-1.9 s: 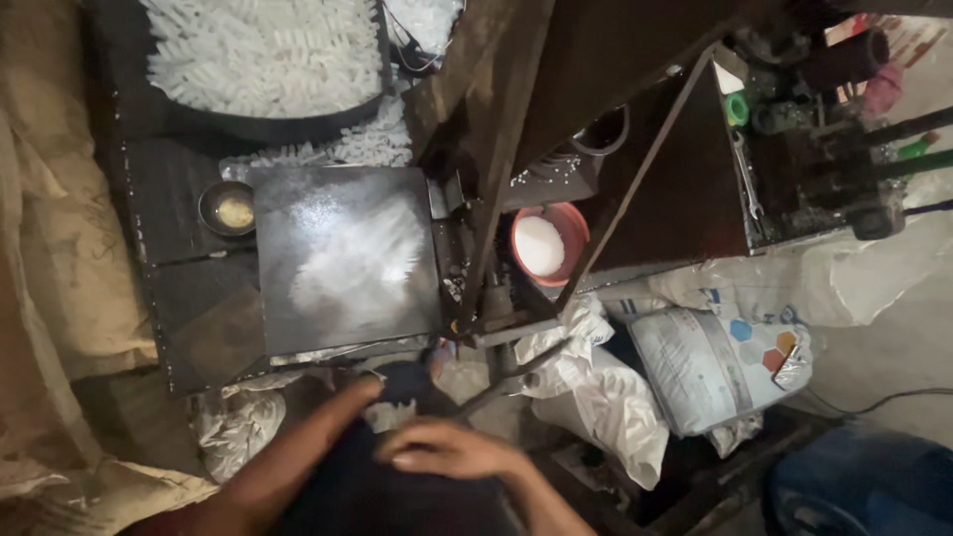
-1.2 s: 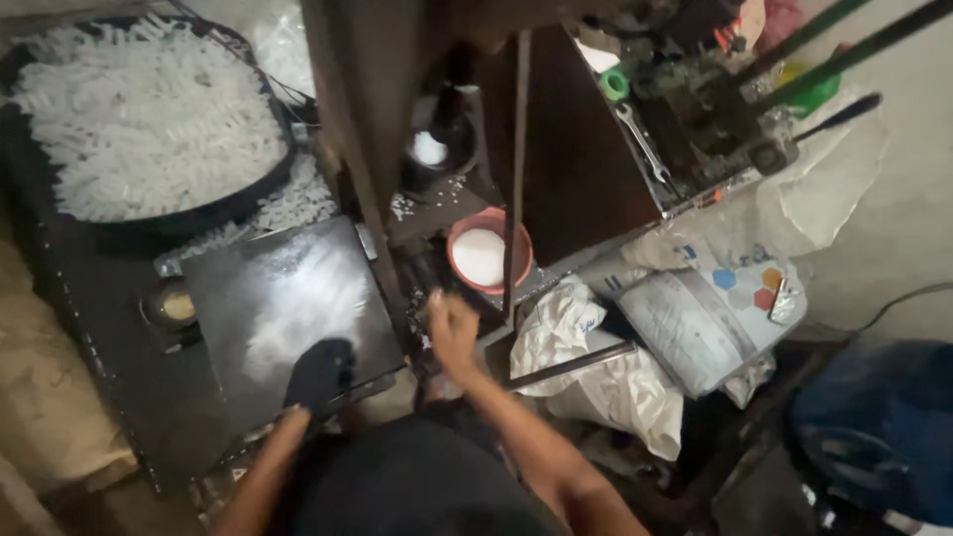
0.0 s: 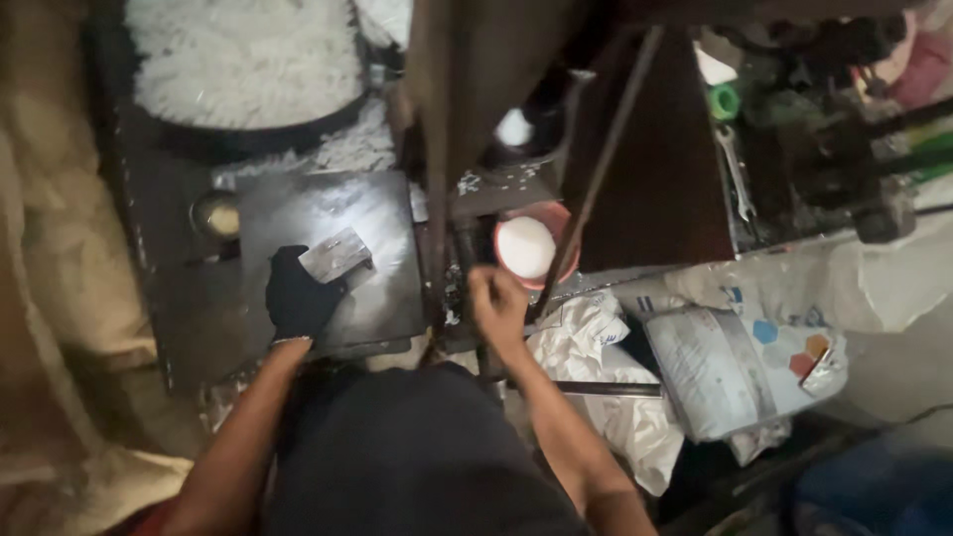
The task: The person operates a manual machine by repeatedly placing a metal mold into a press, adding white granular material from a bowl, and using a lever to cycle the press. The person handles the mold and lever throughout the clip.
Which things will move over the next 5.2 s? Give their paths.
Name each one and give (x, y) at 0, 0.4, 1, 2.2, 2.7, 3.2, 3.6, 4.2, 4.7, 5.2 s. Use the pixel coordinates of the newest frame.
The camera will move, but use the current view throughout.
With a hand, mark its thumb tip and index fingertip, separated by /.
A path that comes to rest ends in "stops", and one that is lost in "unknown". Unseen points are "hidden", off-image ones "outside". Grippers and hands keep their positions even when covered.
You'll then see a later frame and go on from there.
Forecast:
metal mold block with guide pins: (335, 256) (324, 283) (332, 282) (360, 256) (327, 290) (349, 293) (378, 284) (306, 279) (323, 293) (308, 286)
left hand: (345, 279)/(306, 249) (283, 321)/(285, 315) (348, 355)/(341, 316) (372, 228)/(376, 225) (337, 315)/(322, 266) (358, 301)/(360, 255) (388, 307)/(383, 253) (299, 294)/(295, 237) (299, 272)/(303, 269) (269, 282)/(272, 271)
right hand: (473, 276)/(473, 275) (318, 326)/(364, 262) (365, 310)/(391, 274) (479, 288)/(483, 284) (484, 287)/(487, 283) (483, 291)/(487, 285) (479, 293)/(482, 285) (398, 333)/(396, 327) (348, 304)/(344, 306) (381, 310)/(377, 310)

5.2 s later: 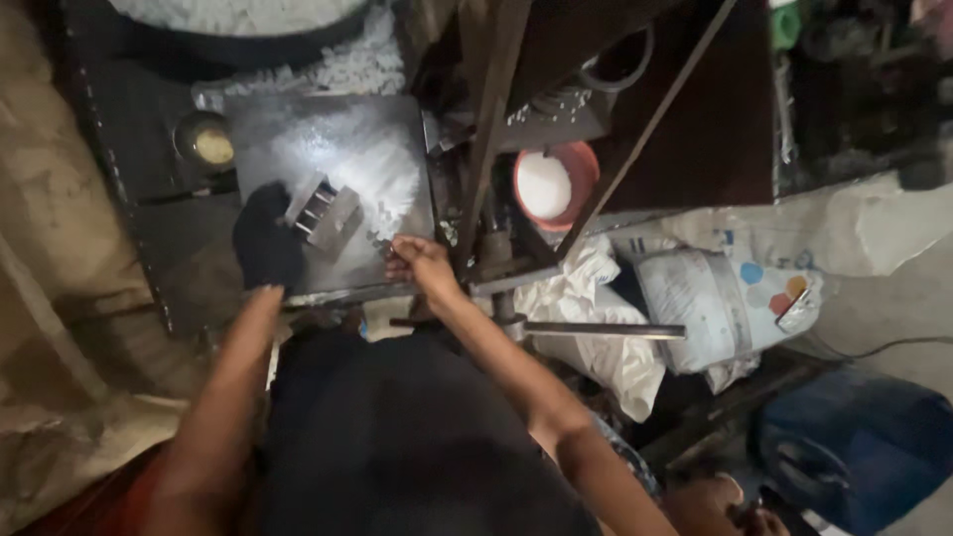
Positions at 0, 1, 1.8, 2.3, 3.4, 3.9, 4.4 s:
metal mold block with guide pins: (323, 213) (312, 209) (346, 216) (346, 216) (366, 196) (440, 125) (446, 127)
left hand: (282, 207)/(283, 195) (331, 230)/(300, 211) (433, 187)/(415, 160) (421, 202)/(409, 184) (382, 229)/(349, 187) (447, 152)/(421, 99) (463, 139)/(447, 113)
right hand: (397, 243)/(391, 243) (334, 191)/(311, 171) (513, 231)/(515, 231) (496, 245)/(497, 243) (463, 257)/(461, 250) (516, 228)/(518, 224) (517, 228)/(521, 227)

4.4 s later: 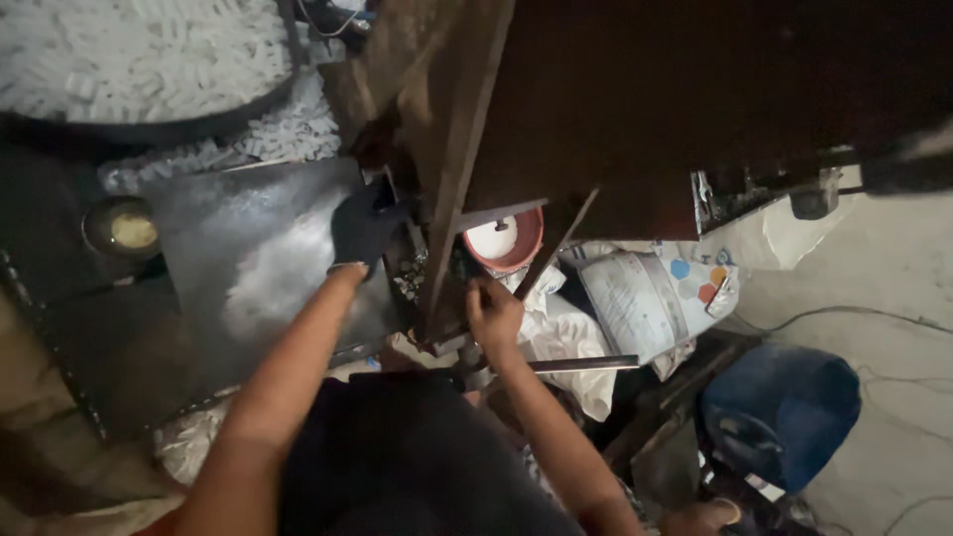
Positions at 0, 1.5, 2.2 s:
steel lever bar of the press: (484, 369) (451, 374) (482, 378)
left hand: (407, 205)/(387, 179) (361, 413)/(370, 394) (402, 379)/(389, 353)
right hand: (473, 286)/(476, 282) (548, 341)/(526, 333) (587, 277)/(580, 299)

